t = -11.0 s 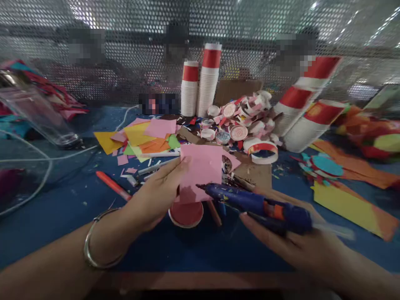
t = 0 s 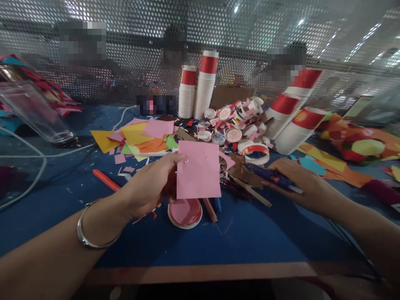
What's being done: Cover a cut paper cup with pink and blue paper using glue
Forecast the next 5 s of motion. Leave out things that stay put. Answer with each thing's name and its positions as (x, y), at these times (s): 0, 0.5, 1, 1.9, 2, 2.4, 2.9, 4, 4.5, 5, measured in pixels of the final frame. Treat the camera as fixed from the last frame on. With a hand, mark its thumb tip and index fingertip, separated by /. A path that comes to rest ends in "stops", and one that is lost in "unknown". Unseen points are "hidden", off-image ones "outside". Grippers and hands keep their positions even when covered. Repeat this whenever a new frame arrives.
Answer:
dark blue glue gun: (275, 178) hidden hidden hidden hidden hidden (291, 190) stops
pink paper square: (199, 169) (206, 172) (216, 167) (221, 170) (222, 170) (221, 171) (215, 184) (215, 182) (212, 181) (218, 176)
cut paper cup with pink base: (185, 212) (185, 212) (185, 212) (187, 209) (189, 208) (191, 202) (194, 193) (214, 181) (213, 176) (216, 172)
left hand: (186, 156)/(191, 170) (193, 158)/(206, 172) (192, 164)/(196, 161) (191, 220)/(181, 197) (189, 217)/(183, 193) unknown
right hand: (267, 181)/(267, 178) (255, 180)/(245, 172) (229, 165)/(234, 171) (234, 168)/(235, 169) (235, 168)/(237, 169) (233, 169)/(235, 171) (229, 179)/(230, 181) (226, 177)/(234, 185) (227, 172)/(229, 179) (234, 170)/(232, 157)

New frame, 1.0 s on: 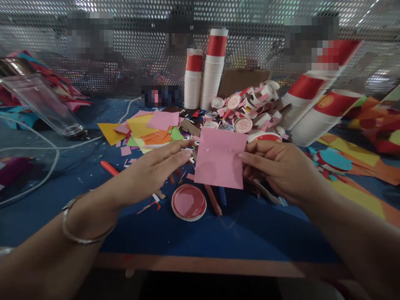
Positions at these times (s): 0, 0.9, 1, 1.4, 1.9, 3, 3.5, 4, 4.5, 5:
pink paper square: (221, 158) (226, 162) (227, 162) (226, 163) (219, 176) (219, 175) (216, 173) (222, 169) (218, 174) (214, 173)
cut paper cup with pink base: (189, 203) (190, 201) (191, 200) (193, 195) (196, 186) (217, 173) (217, 169) (220, 165) stops
left hand: (193, 155)/(199, 152) (194, 212)/(184, 189) (192, 209)/(186, 185) unknown
right hand: (235, 157)/(240, 163) (240, 160)/(242, 161) (241, 160)/(243, 161) (239, 161)/(241, 163) (234, 172)/(236, 174) (231, 170)/(239, 178) (232, 164)/(235, 172) (240, 162)/(239, 148) (224, 188)/(225, 158) (223, 189)/(223, 159)

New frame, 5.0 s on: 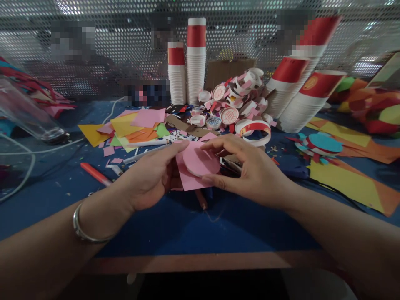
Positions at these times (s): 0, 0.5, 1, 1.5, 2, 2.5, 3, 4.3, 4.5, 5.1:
left hand: (188, 145)/(202, 150) (180, 143)/(203, 153) (175, 134)/(211, 152) (179, 138)/(210, 156) (177, 144)/(200, 152) (191, 161)/(203, 149) (192, 160)/(204, 152) (188, 165)/(182, 174) (187, 167)/(181, 176) (188, 168)/(180, 178)

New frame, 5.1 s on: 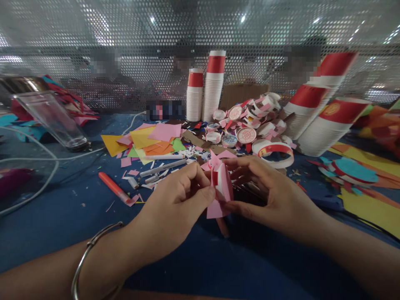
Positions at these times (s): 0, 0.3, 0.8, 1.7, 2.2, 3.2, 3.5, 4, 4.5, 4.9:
pink paper square: (216, 187) (218, 186) (216, 183) (213, 177) (217, 186) (228, 197) (224, 191) (216, 171) (216, 163) (214, 159)
cut paper cup with pink base: (222, 182) (223, 182) (219, 179) (209, 173) (214, 180) (224, 191) (224, 185) (219, 180) (214, 176) (212, 169)
left hand: (215, 187)/(207, 197) (221, 187)/(210, 194) (220, 183)/(205, 158) (202, 174)/(212, 159) (205, 181)/(217, 167) unknown
right hand: (227, 208)/(224, 167) (225, 206)/(223, 166) (226, 199)/(228, 162) (242, 184)/(239, 154) (240, 184)/(238, 157) (240, 194)/(237, 187) (240, 193)/(238, 183) (240, 183)/(236, 166) (245, 172)/(239, 163) (246, 169)/(238, 163)

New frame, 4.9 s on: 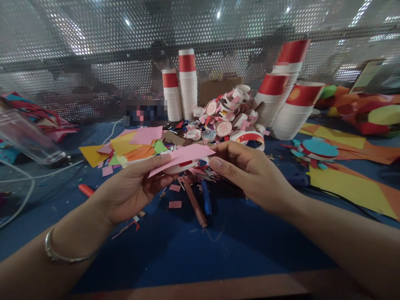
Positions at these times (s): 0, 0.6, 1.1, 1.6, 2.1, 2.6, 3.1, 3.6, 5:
pink paper square: (182, 158) (185, 162) (182, 165) (179, 165) (183, 166) (181, 167) (173, 157) (188, 162) (197, 187)
cut paper cup with pink base: (181, 167) (184, 172) hidden hidden hidden hidden hidden hidden (194, 180)
left hand: (169, 161)/(174, 159) (171, 160)/(178, 157) (179, 163)/(183, 153) (185, 168)/(189, 154) (190, 174)/(196, 158) (184, 169)/(192, 155) (181, 164)/(181, 153) (196, 181)/(185, 152) (167, 188)/(191, 174)
right hand: (207, 164)/(205, 159) (207, 169)/(207, 153) (209, 172)/(204, 161) (209, 176)/(199, 165) (207, 181)/(195, 170) (206, 183)/(194, 173) (201, 172)/(206, 151) (194, 184)/(194, 162) (209, 181)/(199, 174)

